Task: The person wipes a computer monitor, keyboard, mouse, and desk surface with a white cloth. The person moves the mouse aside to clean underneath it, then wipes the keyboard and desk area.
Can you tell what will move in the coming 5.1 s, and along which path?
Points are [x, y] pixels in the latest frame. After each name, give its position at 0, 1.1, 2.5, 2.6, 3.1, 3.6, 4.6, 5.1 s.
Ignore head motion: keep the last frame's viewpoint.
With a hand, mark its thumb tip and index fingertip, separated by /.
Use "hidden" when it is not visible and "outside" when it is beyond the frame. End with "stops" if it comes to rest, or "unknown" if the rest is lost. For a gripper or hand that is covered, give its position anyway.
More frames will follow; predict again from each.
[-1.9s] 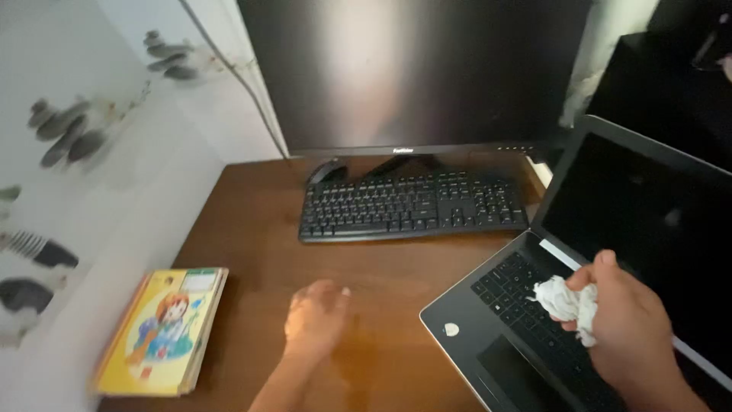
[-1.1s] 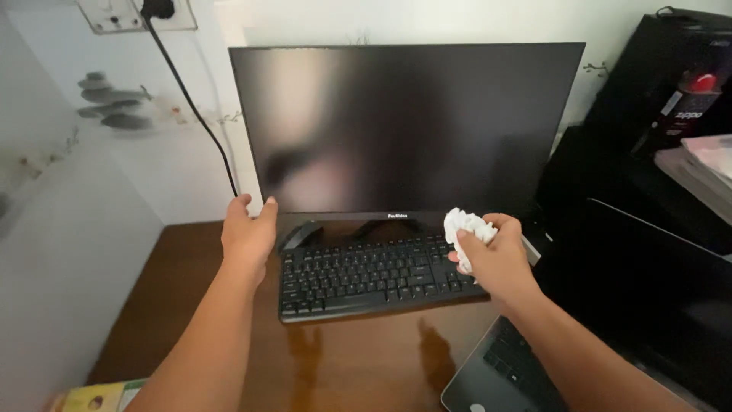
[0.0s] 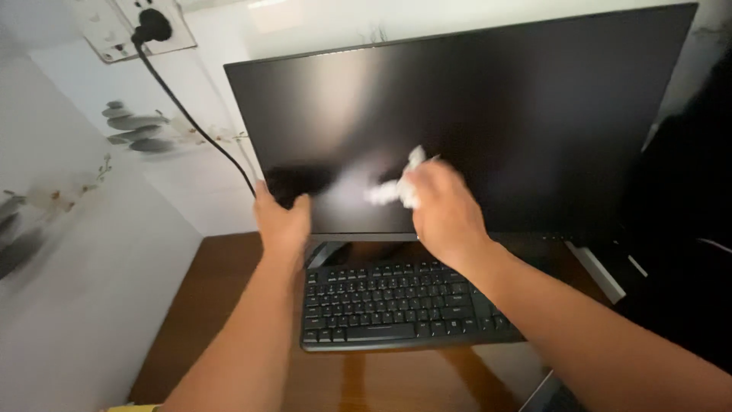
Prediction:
crumpled white cloth: [400, 185] [419, 77] [410, 165] [399, 114] [347, 205] [355, 207] [376, 214] [428, 185]
left hand: [306, 192]/[262, 179] [299, 195]/[263, 174] [290, 193]/[251, 183] [285, 192]/[250, 185] [238, 184]/[245, 183] [215, 190]/[258, 187] [355, 219]/[378, 226] [427, 207]/[419, 203]
right hand: [420, 199]/[410, 177] [434, 88]/[430, 59] [421, 171]/[406, 146] [423, 128]/[401, 89] [367, 212]/[340, 192] unknown

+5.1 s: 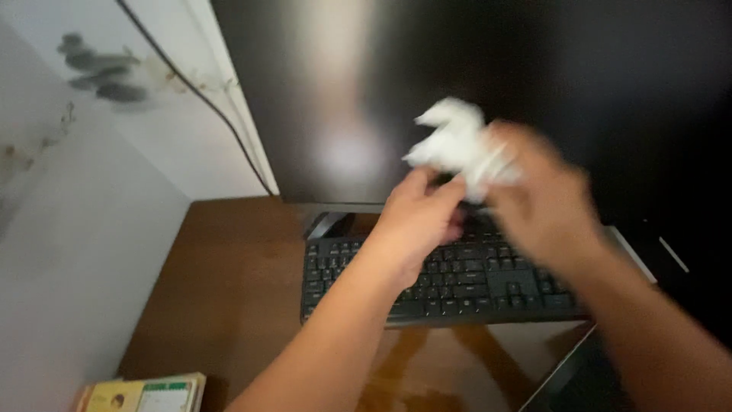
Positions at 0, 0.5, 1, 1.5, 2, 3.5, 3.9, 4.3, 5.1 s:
crumpled white cloth: [460, 147] [578, 37] [632, 40] [621, 190] [637, 176] [552, 212] [643, 30] [544, 97] [363, 42]
left hand: [461, 174]/[444, 168] [534, 129]/[532, 51] [466, 187]/[465, 123] [508, 207]/[520, 150] [546, 218]/[569, 169] [506, 202]/[512, 156] [444, 169]/[439, 126] [408, 177]/[397, 134] [360, 180]/[330, 136]
right hand: [493, 180]/[499, 132] [563, 106]/[558, 85] [633, 37]/[698, 13] [602, 202]/[641, 193] [622, 185]/[667, 176] [544, 226]/[567, 203] [595, 72]/[653, 28] [555, 117]/[567, 87] [379, 52]/[386, 45]

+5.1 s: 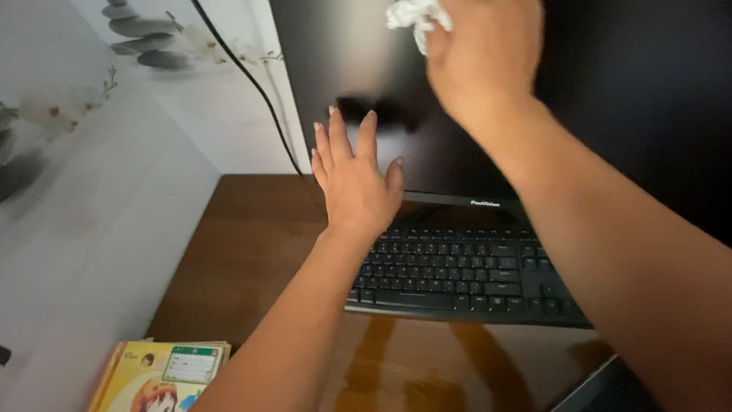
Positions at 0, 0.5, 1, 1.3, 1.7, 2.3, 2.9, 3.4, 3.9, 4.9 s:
crumpled white cloth: [417, 16] [601, 11] [439, 6] [360, 3] [325, 99] [303, 15] [328, 150] [344, 186] [466, 209] [553, 240]
left hand: [398, 165]/[371, 116] [578, 95]/[653, 15] [612, 38]/[627, 13] [356, 21]/outside [324, 113]/[324, 74] [289, 35]/outside [337, 153]/[314, 140] [345, 192]/[332, 180] [458, 217]/[447, 196] [523, 210]/[514, 214]
right hand: [434, 27]/[443, 20] [575, 39]/[569, 33] [597, 111]/[653, 40] [583, 114]/[642, 44] [577, 114]/[634, 47] [575, 132]/[613, 71] [563, 138]/[604, 77] [545, 208]/[584, 168] [534, 251]/[545, 233] [557, 234]/[563, 232]

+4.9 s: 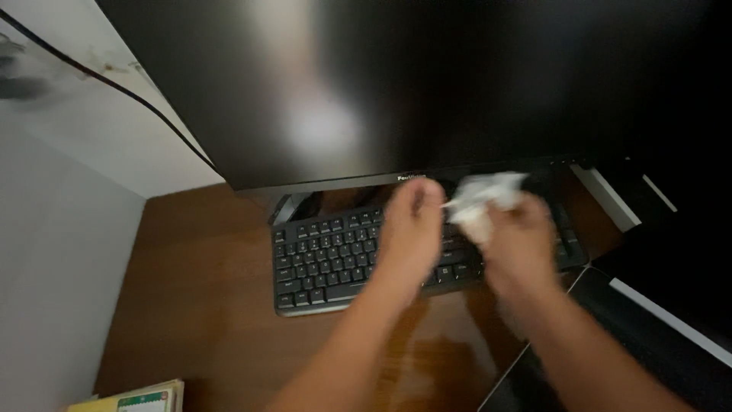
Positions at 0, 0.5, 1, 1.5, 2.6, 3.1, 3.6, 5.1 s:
crumpled white cloth: [483, 200] [522, 159] [602, 158] [512, 176] [646, 55] [648, 31] [649, 8] [509, 180]
left hand: [433, 182]/[433, 185] [347, 160]/[350, 180] [352, 154]/[355, 185] [357, 149]/[367, 185] [351, 157]/[358, 190] [348, 160]/[355, 193] [340, 173]/[345, 195] [288, 256]/[298, 252]
right hand: [484, 194]/[492, 190] [518, 159]/[547, 156] [592, 150]/[623, 154] [511, 171]/[541, 169] [642, 62]/[666, 37] unknown

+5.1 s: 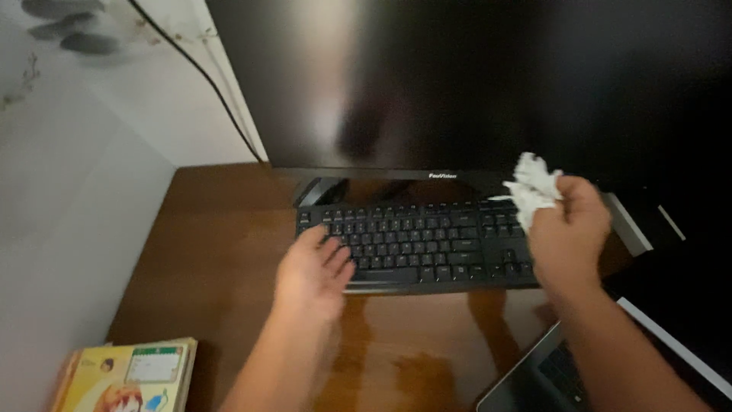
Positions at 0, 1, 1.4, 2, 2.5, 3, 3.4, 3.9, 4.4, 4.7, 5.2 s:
crumpled white cloth: [533, 189] [338, 264] [324, 192] [293, 270] [317, 243] [378, 316] [372, 319] [344, 324] [378, 357] [369, 356] [357, 276]
black and grey computer mouse: [320, 191] [320, 191] [320, 191] [320, 191] [320, 191] [322, 181] [278, 192] [272, 263] [258, 283] [256, 297] [277, 285]
left hand: [320, 231]/[326, 231] [325, 285]/[332, 261] [314, 217]/[326, 216] [287, 279]/[291, 267] [302, 255]/[318, 249] [328, 197]/[305, 173] [284, 209]/[258, 184] [280, 285]/[240, 253] [267, 299]/[224, 277] [228, 282]/[242, 286] [222, 271]/[266, 263]
right hand: [550, 205]/[545, 186] [362, 320]/[360, 272] [386, 327]/[383, 308] [354, 315]/[358, 306] [322, 266]/[363, 221] [376, 298]/[381, 299] [365, 305]/[376, 309] [333, 340]/[341, 333] [387, 374]/[397, 353] [377, 368]/[388, 368] [344, 286]/[357, 280]

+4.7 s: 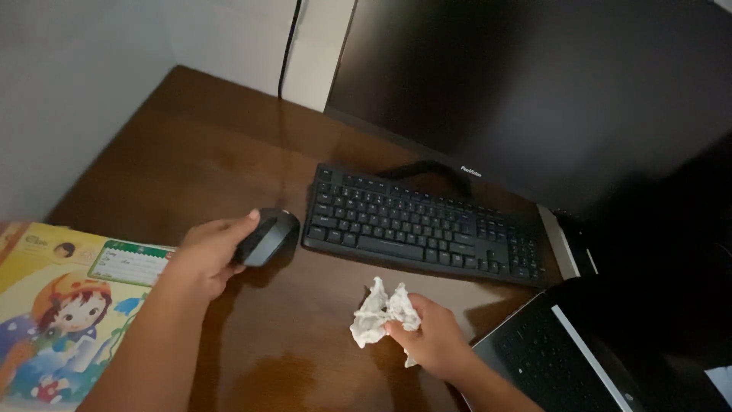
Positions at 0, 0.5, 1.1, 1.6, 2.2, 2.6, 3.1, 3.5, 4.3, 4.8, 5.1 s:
crumpled white cloth: [382, 314] [425, 231] [403, 191] [435, 215] [411, 206] [451, 234] [461, 230] [453, 253] [512, 243] [407, 286] [415, 299]
black and grey computer mouse: [267, 237] [323, 226] [380, 257] [405, 242] [414, 240] [421, 239] [411, 244] [410, 281] [412, 297] [383, 275] [364, 259]
left hand: [257, 211]/[256, 222] [285, 193]/[326, 200] [379, 199]/[387, 184] [376, 212]/[392, 195] [399, 212]/[404, 198] [399, 243]/[396, 207] [423, 244]/[370, 209] [390, 222]/[393, 229] [378, 235]/[431, 265] [344, 234]/[399, 235] [334, 239]/[358, 234]
right hand: [390, 325]/[399, 327] [413, 237]/[419, 236] [375, 207]/[403, 179] [433, 190]/[421, 204] [404, 210]/[396, 193] [454, 208]/[444, 215] [462, 227]/[442, 249] [441, 249]/[435, 269] [533, 203]/[510, 220] [410, 290]/[405, 246] [416, 299]/[407, 270]

